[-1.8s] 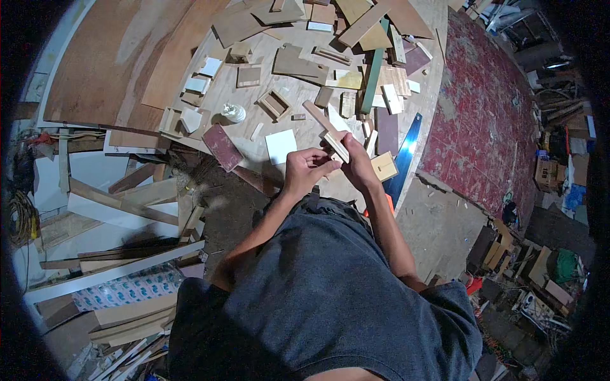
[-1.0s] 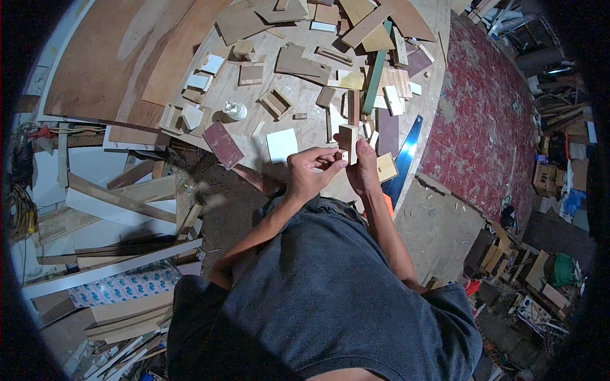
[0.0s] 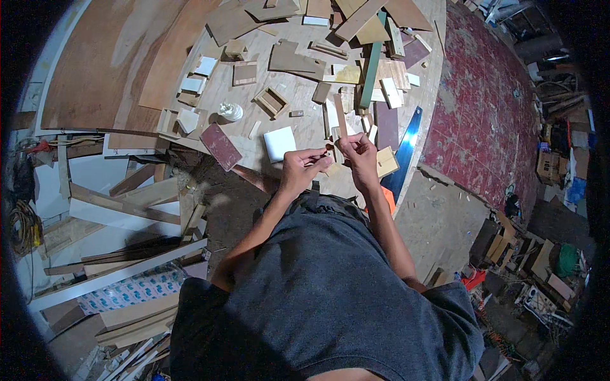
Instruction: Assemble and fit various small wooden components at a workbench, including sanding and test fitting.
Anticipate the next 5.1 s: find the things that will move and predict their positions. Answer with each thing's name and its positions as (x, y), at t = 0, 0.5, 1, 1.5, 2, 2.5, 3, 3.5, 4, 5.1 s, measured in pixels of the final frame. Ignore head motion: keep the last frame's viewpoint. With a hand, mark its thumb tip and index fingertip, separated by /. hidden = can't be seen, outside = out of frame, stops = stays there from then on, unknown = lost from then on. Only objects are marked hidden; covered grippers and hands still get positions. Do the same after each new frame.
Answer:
wooden strip and block assembly: (341, 127) (341, 129) (323, 153) (319, 144) (318, 149) stops
small wooden block: (328, 153) (329, 155) (309, 167) (293, 167) (271, 186) (226, 191) (197, 194) (192, 189) (196, 190) (250, 197)
glue-coated applicator stick: (226, 109) (226, 109) (226, 109) (226, 109) (226, 109) (226, 109) (226, 109) (234, 104) (230, 100) (271, 183)
left hand: (328, 159)/(327, 150) (329, 161)/(327, 153) (305, 168)/(308, 165) (292, 171)/(283, 156) (272, 191)/(263, 177) (225, 195)/(223, 183) (188, 198)/(196, 186) (186, 195)/(191, 183) (190, 194)/(195, 181) (230, 200)/(242, 178)
right hand: (342, 140)/(345, 142) (343, 141)/(343, 146) (333, 152)/(323, 157) (324, 149)/(331, 153) (336, 150)/(340, 148) (291, 135)/(294, 132) (243, 84)/(243, 73) (234, 106)/(239, 101) (235, 94)/(238, 92) (325, 179)/(317, 172)

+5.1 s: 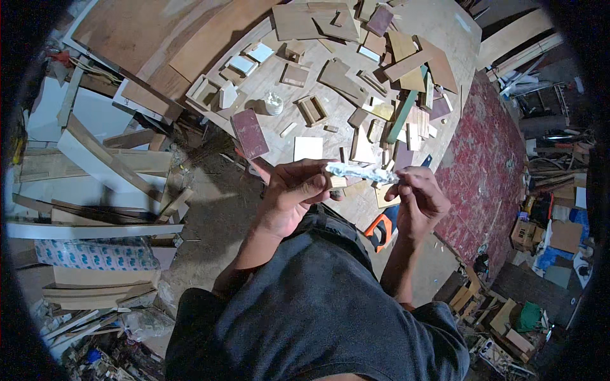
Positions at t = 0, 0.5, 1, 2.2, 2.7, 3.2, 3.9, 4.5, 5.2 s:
small wooden block: (335, 180) (352, 193) (367, 192) (359, 159) (361, 158) (361, 159) (354, 159) (357, 153) (357, 154)
glue-coated applicator stick: (362, 172) (392, 193) (407, 179) (372, 189) (380, 179) (382, 171) (370, 189) (373, 180) (385, 168)
left hand: (318, 177)/(328, 161) (339, 196)/(349, 172) (353, 191)/(365, 170) (353, 175)/(342, 156) (354, 174)/(343, 156) (354, 172)/(344, 158) (347, 173)/(337, 158) (349, 169)/(340, 151) (351, 169)/(342, 153)
right hand: (404, 183)/(407, 174) (424, 197)/(430, 190) (435, 185)/(439, 178) (410, 198)/(405, 194) (411, 188)/(402, 185) (412, 181)/(401, 176) (402, 186)/(391, 182) (403, 179)/(391, 177) (410, 174)/(397, 171)

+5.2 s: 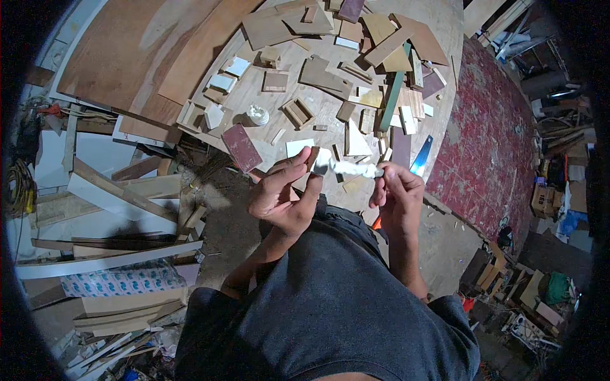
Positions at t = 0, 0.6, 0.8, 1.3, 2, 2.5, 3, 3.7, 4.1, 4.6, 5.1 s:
wooden strip and block assembly: (338, 159) (338, 159) (338, 159) (338, 159) (338, 159) (338, 159) (339, 158) (372, 133) (396, 136) (383, 143) (379, 146)
small wooden block: (319, 161) (321, 164) (321, 163) (302, 171) (225, 200) (236, 191) (270, 178) (317, 172) (332, 163) (346, 164) (348, 167)
glue-coated applicator stick: (356, 169) (357, 166) (343, 184) (321, 190) (258, 108) stops
left hand: (317, 176)/(301, 164) (319, 179)/(303, 167) (318, 180)/(301, 167) (297, 185)/(280, 173) (226, 210)/(217, 198) (234, 199)/(226, 187) (265, 186)/(259, 172) (312, 179)/(309, 164) (326, 171)/(325, 154) (341, 170)/(341, 149) (343, 173)/(341, 152)
right hand: (387, 170)/(374, 168) (387, 169)/(374, 166) (378, 178)/(367, 175) (355, 181)/(344, 181) (270, 101)/(271, 100) (330, 120)/(338, 117) (336, 180)/(355, 167) (337, 170)/(348, 149) (386, 154)/(373, 136) (362, 176)/(367, 144) (359, 180)/(362, 150)

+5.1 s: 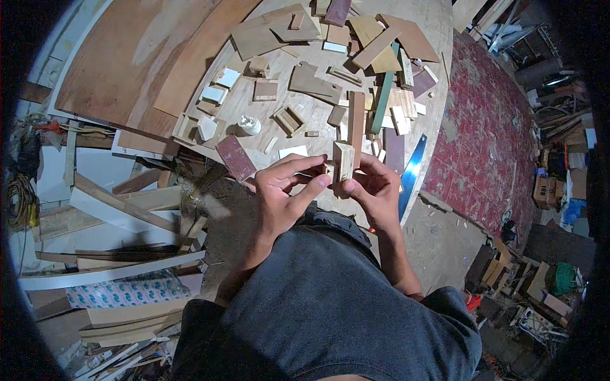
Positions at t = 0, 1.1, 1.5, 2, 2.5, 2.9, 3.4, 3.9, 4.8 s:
wooden strip and block assembly: (348, 150) (345, 143) (344, 141) (338, 142) (341, 141) (341, 141) (357, 157) stops
left hand: (324, 178)/(322, 157) (323, 173)/(318, 156) (315, 170)/(311, 157) (319, 171)/(317, 166) (320, 172)/(318, 163) (322, 174)/(319, 163) (330, 191)/(324, 167) (331, 191)/(319, 173) (333, 188)/(323, 175)
right hand: (341, 184)/(345, 154) (338, 180)/(344, 150) (338, 178)/(345, 149) (336, 179)/(341, 150) (338, 178)/(344, 150) (339, 177)/(341, 147) (354, 191)/(338, 162) (350, 190)/(344, 154) (349, 188)/(345, 153)

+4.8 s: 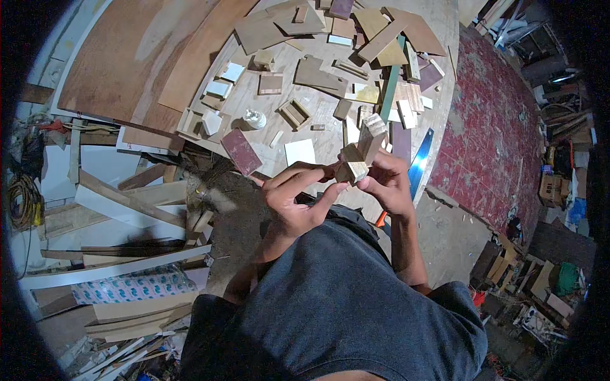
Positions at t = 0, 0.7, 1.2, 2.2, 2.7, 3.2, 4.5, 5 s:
wooden strip and block assembly: (361, 153) (320, 163) (325, 158) (320, 162) (324, 164) (324, 165) (320, 172) (322, 173)
small wooden block: (344, 173) (325, 187) (343, 176) (339, 179) (343, 181) (344, 183) (321, 195) (329, 194)
left hand: (340, 183)/(329, 170) (308, 190)/(315, 162) (329, 181)/(326, 148) (317, 174)/(323, 159) (324, 180)/(323, 159) (326, 179)/(326, 161) (297, 183)/(325, 163) (306, 183)/(330, 165)
right hand: (355, 184)/(351, 148) (340, 177)/(323, 158) (347, 161)/(331, 151) (345, 194)/(344, 162) (346, 194)/(344, 166) (345, 196)/(346, 167) (361, 188)/(363, 173) (334, 209)/(331, 182)

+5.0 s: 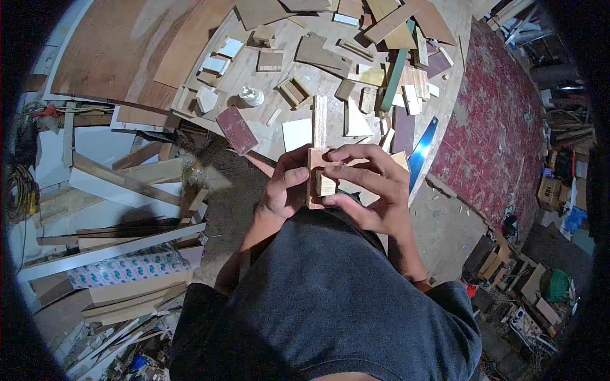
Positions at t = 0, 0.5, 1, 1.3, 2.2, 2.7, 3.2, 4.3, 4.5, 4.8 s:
wooden strip and block assembly: (319, 158) (315, 156) (312, 161) (317, 162) (316, 164) (318, 162) (291, 152) (218, 177) (222, 178) (224, 184)
small wooden block: (326, 183) (324, 181) (310, 187) (319, 189) (325, 190) (326, 187) (301, 175) (232, 190) (235, 190) (239, 196)
left hand: (302, 169)/(329, 149) (297, 169)/(324, 151) (282, 172)/(321, 152) (292, 175)/(325, 153) (295, 175)/(325, 155) (296, 174)/(327, 155) (271, 171)/(297, 139) (211, 199)/(221, 167) (209, 201)/(222, 165) (212, 209)/(223, 175)
right hand: (331, 199)/(329, 170) (329, 199)/(330, 168) (386, 177)/(385, 167) (331, 210)/(341, 173) (331, 204)/(336, 178) (332, 201)/(336, 174) (392, 142)/(390, 139) (376, 162)/(374, 161) (376, 145)/(375, 138) (366, 144)/(366, 142)

